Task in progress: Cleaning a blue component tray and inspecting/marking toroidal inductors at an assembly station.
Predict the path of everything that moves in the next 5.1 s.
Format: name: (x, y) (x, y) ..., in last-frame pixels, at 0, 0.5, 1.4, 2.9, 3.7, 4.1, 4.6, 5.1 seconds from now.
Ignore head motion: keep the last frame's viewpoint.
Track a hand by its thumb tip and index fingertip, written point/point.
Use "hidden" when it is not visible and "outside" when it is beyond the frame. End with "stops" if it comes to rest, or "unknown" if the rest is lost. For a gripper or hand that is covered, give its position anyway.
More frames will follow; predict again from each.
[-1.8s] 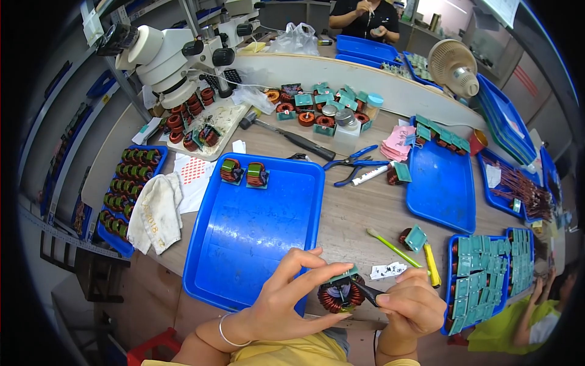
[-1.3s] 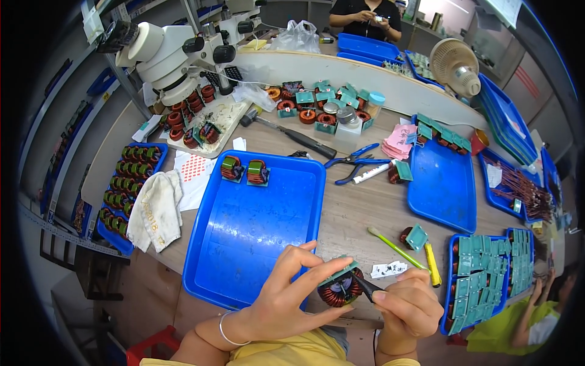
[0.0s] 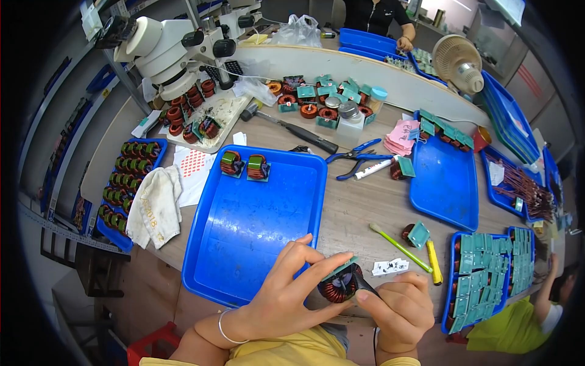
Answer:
copper toroidal inductor on green board: (340, 282) (338, 281) (336, 280) (346, 293) (344, 296) (343, 289) (349, 268) (281, 170)
black cone-shaped glue applicator: (366, 287) (367, 289) (360, 291) (389, 246) (383, 241) (406, 242) (399, 233) (433, 213)
left hand: (344, 301)/(352, 256) (342, 302)/(348, 254) (342, 301)/(346, 252) (340, 319)/(333, 250) (347, 325)/(318, 239) (337, 317)/(326, 243) (334, 289)/(355, 278) (282, 185)/(282, 158)
right hand: (366, 304)/(362, 290) (367, 306)/(365, 293) (366, 306)/(360, 294) (348, 311)/(396, 244) (347, 324)/(389, 234) (344, 315)/(412, 237) (338, 294)/(406, 228) (392, 254)/(443, 206)

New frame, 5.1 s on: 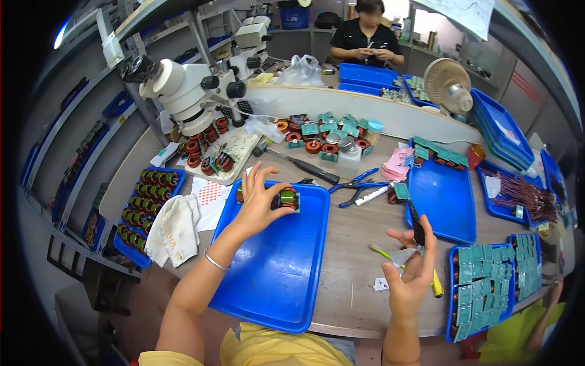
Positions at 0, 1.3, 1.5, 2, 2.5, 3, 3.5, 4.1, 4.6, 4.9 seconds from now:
copper toroidal inductor on green board: hidden (360, 260) (353, 268) (349, 276) (346, 279) (344, 279) (343, 284) (342, 276) stops
black cone-shaped glue applicator: (417, 225) (390, 232) (397, 238) (403, 248) (396, 247) (398, 253) (400, 258) (398, 252) (400, 257) (401, 267)
left hand: (290, 213)/(289, 189) (359, 255)/(363, 239) (346, 287)/(355, 248) (343, 305)/(352, 259) (344, 314)/(345, 265) (343, 312)/(352, 259) (344, 321)/(356, 265) (340, 310)/(344, 259) (340, 307)/(341, 259) (338, 304)/(343, 262)
right hand: (382, 262)/(426, 218) (349, 287)/(399, 227) (345, 295)/(402, 234) (343, 314)/(411, 243) (342, 315)/(399, 246) (339, 321)/(406, 247) (337, 330)/(406, 252) (336, 324)/(405, 249) (336, 316)/(403, 252) (339, 313)/(408, 260)

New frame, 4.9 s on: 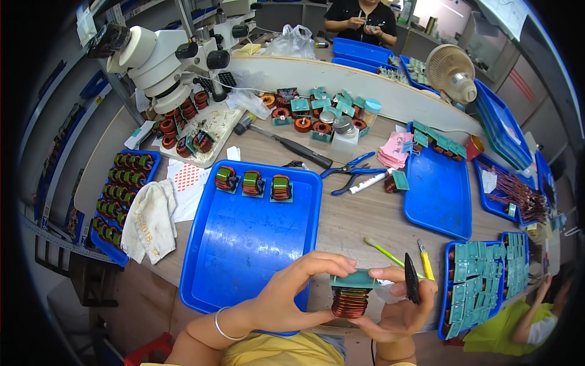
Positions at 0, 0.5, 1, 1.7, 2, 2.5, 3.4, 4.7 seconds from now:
copper toroidal inductor on green board: (352, 294) (354, 288) (360, 287) (349, 279) (348, 284) (346, 283) (336, 292) (330, 298)
black cone-shaped glue applicator: (411, 279) (404, 252) (384, 240) (432, 241) (406, 268) (428, 259) (387, 250) (371, 250)
left hand: (338, 316)/(346, 273) (336, 306)/(345, 288) (334, 298)/(354, 295) (337, 300)/(342, 265) (339, 305)/(342, 260) (344, 310)/(348, 252) (339, 320)/(340, 261) (341, 330)/(337, 266)
right hand: (338, 324)/(422, 275) (365, 319)/(415, 249) (367, 301)/(387, 233) (397, 279)/(438, 235) (372, 308)/(416, 265) (394, 314)/(436, 250) (339, 317)/(391, 249) (341, 321)/(377, 245)

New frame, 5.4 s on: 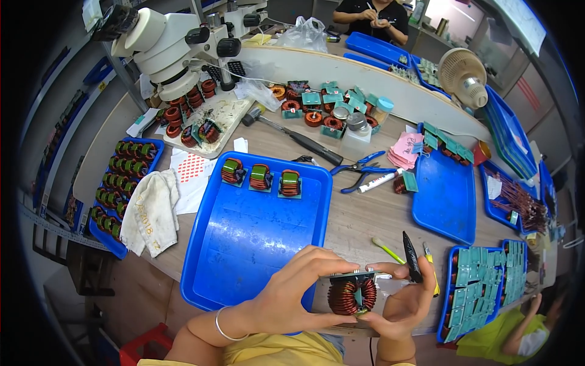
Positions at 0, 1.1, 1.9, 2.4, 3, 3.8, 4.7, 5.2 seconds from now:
copper toroidal inductor on green board: (352, 294) (360, 291) (363, 295) (363, 294) (359, 292) (352, 289) (359, 285) (336, 290)
black cone-shaped glue applicator: (411, 258) (424, 264) (429, 272) (426, 270) (432, 266) (406, 261) (416, 257) (375, 246)
left hand: (349, 320)/(353, 266) (348, 318)/(348, 260) (348, 323)/(354, 265) (350, 323)/(358, 263) (349, 315)/(356, 271) (346, 322)/(347, 263) (345, 314)/(354, 260) (328, 304)/(354, 290)
right hand: (348, 322)/(415, 256) (346, 323)/(431, 261) (346, 321)/(435, 273) (345, 326)/(434, 269) (369, 338)/(441, 262) (346, 325)/(412, 259) (358, 308)/(422, 257) (338, 298)/(384, 242)

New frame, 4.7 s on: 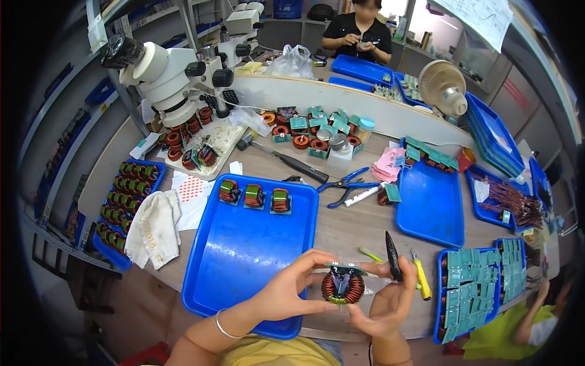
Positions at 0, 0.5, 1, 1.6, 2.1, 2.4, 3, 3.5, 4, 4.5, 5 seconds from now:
copper toroidal inductor on green board: (343, 285) (322, 291) (228, 221) (252, 234) (313, 275) (324, 272) (505, 291) hidden hidden hidden hidden
copper toroidal inductor on green board: (389, 195) (389, 195) (389, 195) (389, 195) (389, 195) (389, 195) (389, 195) (389, 195) (389, 196) (381, 214) (340, 273)
black cone-shaped glue applicator: (393, 257) (354, 249) (400, 233) (420, 225) (388, 236) hidden hidden hidden hidden (453, 236) (380, 245)
left hand: (332, 313)/(337, 263) (317, 306)/(338, 290) (237, 234)/(228, 210) (251, 248)/(245, 219) (289, 261)/(315, 254) (320, 279)/(314, 258) (319, 300)/(323, 271) (277, 282)/(279, 270) (383, 212)/(384, 186) (378, 232)/(379, 188) (330, 289)/(336, 252)
right hand: (343, 307)/(398, 256) (324, 298)/(361, 245) (373, 266)/(403, 223) (412, 242)/(423, 218) (395, 245)/(392, 230) (345, 290)/(380, 234) (499, 288)/(524, 275) (502, 268)/(518, 272) (514, 260)/(529, 256) (432, 260)/(458, 233) (332, 301)/(382, 244)

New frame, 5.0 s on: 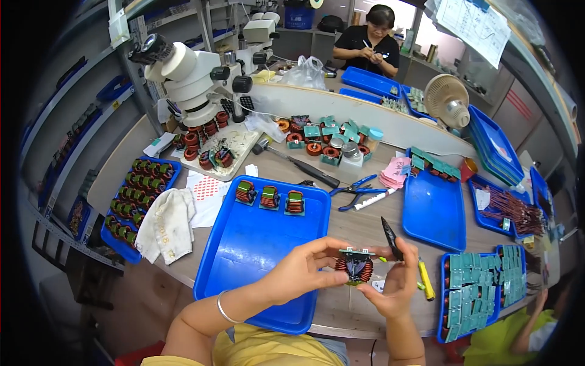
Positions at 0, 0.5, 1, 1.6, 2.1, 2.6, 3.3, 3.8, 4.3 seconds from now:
copper toroidal inductor on green board: (355, 266) (355, 275) (355, 282) (355, 282) (352, 282) (349, 285) (347, 281) (346, 281) (345, 277)
black cone-shaped glue applicator: (391, 240) (395, 249) (402, 260) (397, 280) (381, 293) (373, 293) (372, 290) (372, 289) (367, 288)
left hand: (345, 280)/(351, 247) (343, 300)/(353, 257) (341, 305)/(351, 261) (344, 311)/(358, 266) (346, 309)/(358, 265) (345, 313)/(355, 273) (345, 309)/(352, 271) (346, 308)/(352, 270) (346, 303)/(351, 264)
right hand: (346, 293)/(393, 238) (350, 300)/(397, 249) (348, 312)/(407, 258) (386, 301)/(401, 282) (379, 302)/(389, 293) (371, 304)/(380, 291) (370, 301)/(377, 292) (371, 299)/(379, 292) (365, 300)/(370, 290)

